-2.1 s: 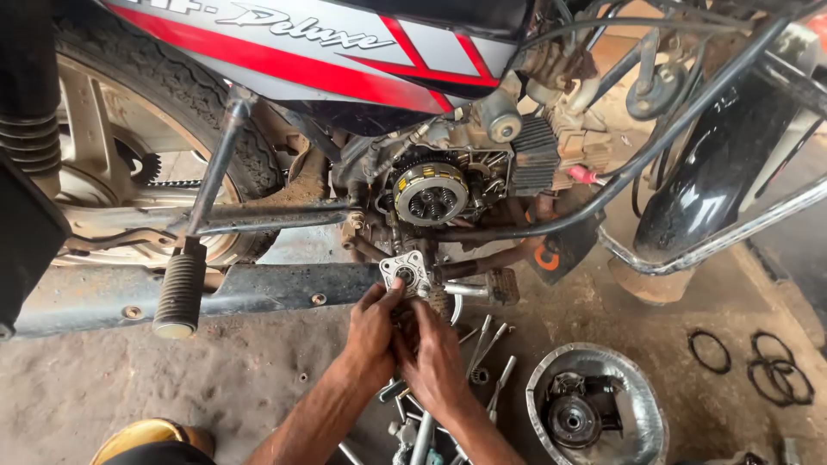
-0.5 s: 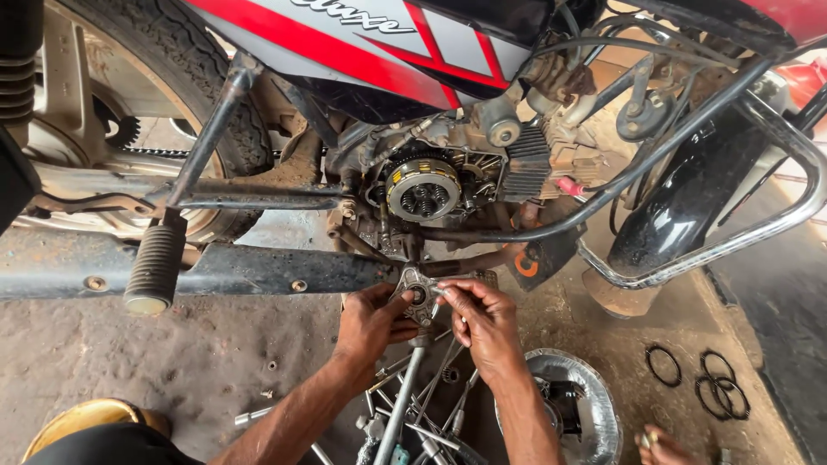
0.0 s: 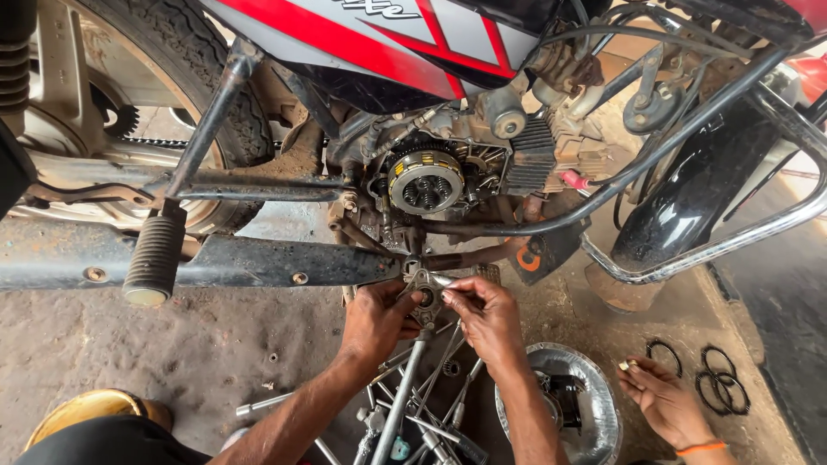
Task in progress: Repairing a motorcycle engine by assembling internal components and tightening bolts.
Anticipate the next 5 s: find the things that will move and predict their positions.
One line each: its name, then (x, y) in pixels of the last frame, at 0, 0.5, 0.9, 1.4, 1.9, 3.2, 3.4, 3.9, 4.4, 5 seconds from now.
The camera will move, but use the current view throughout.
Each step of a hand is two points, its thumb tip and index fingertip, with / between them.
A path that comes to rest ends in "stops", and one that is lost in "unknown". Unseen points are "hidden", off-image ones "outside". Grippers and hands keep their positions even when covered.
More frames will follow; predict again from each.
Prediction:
square metal clutch lifter plate with bearing: (424, 297) (423, 299) (417, 295) (430, 277) (440, 269) (436, 223) (434, 219) (435, 215) stops
left hand: (419, 295)/(416, 292) (418, 299)/(415, 295) (417, 296)/(414, 295) (430, 280)/(423, 263) (438, 283)/(421, 263) (422, 229)/(417, 219) (419, 229)/(413, 218) stops
right hand: (446, 296)/(446, 290) (458, 283)/(449, 266) (428, 286)/(428, 274) (445, 276)/(444, 265) (456, 264)/(456, 252) (448, 233)/(451, 215) (448, 230)/(450, 212) (449, 222)/(452, 207) (453, 217)/(460, 210) (447, 214)/(450, 216)

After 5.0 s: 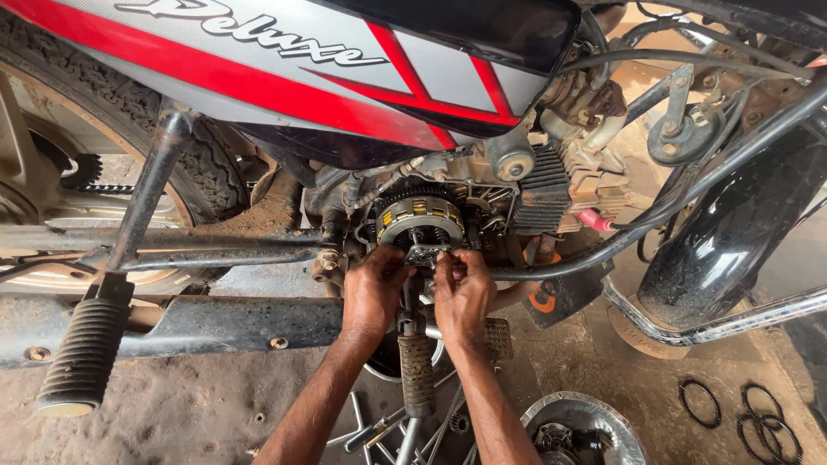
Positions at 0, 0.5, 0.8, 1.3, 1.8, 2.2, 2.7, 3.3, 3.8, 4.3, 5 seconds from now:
right hand: (440, 256)/(444, 258) (451, 253)/(440, 261) (443, 252)/(448, 262) (452, 249)/(429, 264) (463, 253)/(441, 265) (426, 269)/(431, 266) stops

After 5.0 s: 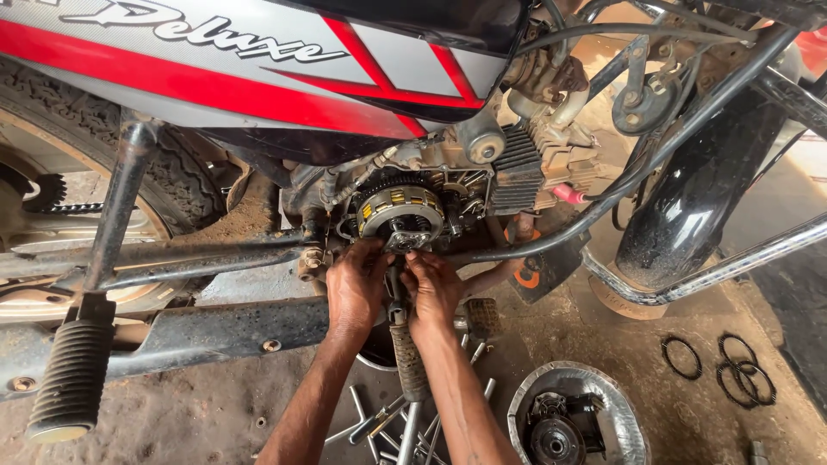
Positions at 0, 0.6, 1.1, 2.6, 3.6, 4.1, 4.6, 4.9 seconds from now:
right hand: (410, 257)/(417, 257) (419, 254)/(405, 262) (417, 256)/(402, 265) (397, 244)/(404, 240) (404, 244)/(410, 241) (396, 244)/(404, 241) (407, 238)/(398, 252) (401, 241)/(404, 244)

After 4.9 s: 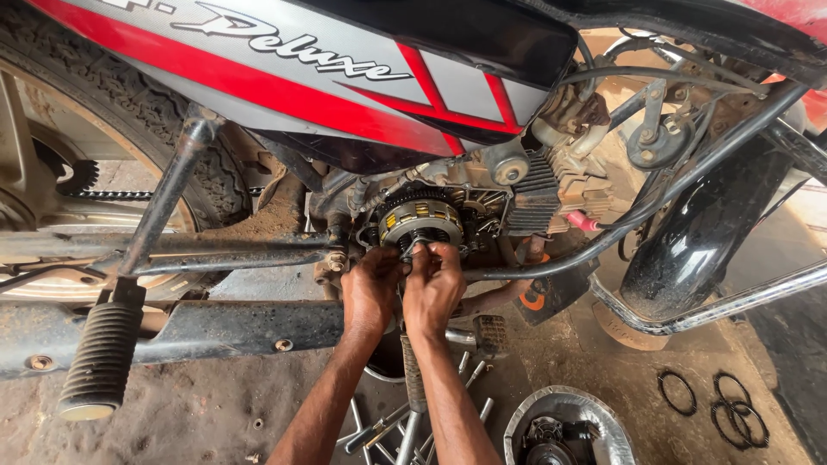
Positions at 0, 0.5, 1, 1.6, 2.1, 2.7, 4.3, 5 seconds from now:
T-handle socket wrench: hidden hidden hidden hidden (432, 450) (432, 450) (473, 378) (461, 371)
left hand: (401, 268)/(393, 251) (401, 266)/(396, 248) (382, 258)/(388, 242) (370, 242)/(377, 223) (357, 239)/(360, 221) (414, 351)/(418, 337) (474, 315)/(486, 322) (457, 303)/(473, 319)
right hand: (421, 246)/(423, 250) (413, 273)/(411, 267) (408, 262)/(405, 260) (404, 256)/(399, 257) (401, 247)/(394, 256) (513, 389)/(512, 392) outside/(480, 442) (470, 438)/(453, 436)

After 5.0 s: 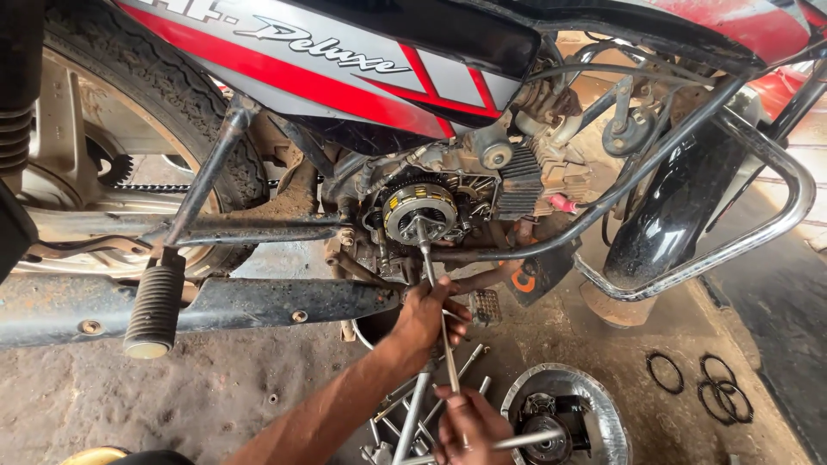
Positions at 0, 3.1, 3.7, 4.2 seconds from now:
T-handle socket wrench: (443, 329) (449, 356) (450, 349) (442, 348)
left hand: (443, 279)/(458, 294) (453, 326)/(453, 326) (451, 325)/(462, 340) (450, 343)/(460, 358)
right hand: (454, 398)/(440, 400) (483, 464)/(455, 456) (476, 444)/(458, 447) (668, 393)/(649, 380)

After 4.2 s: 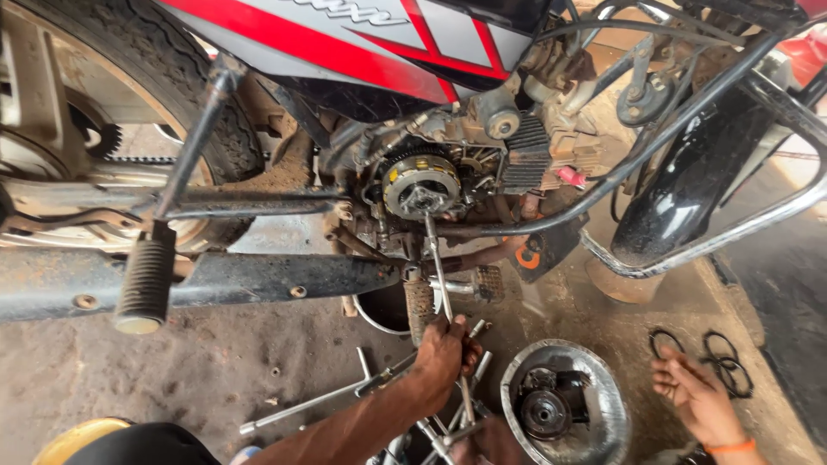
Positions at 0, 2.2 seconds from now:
left hand: (459, 317)/(468, 332) (457, 297)/(456, 298)

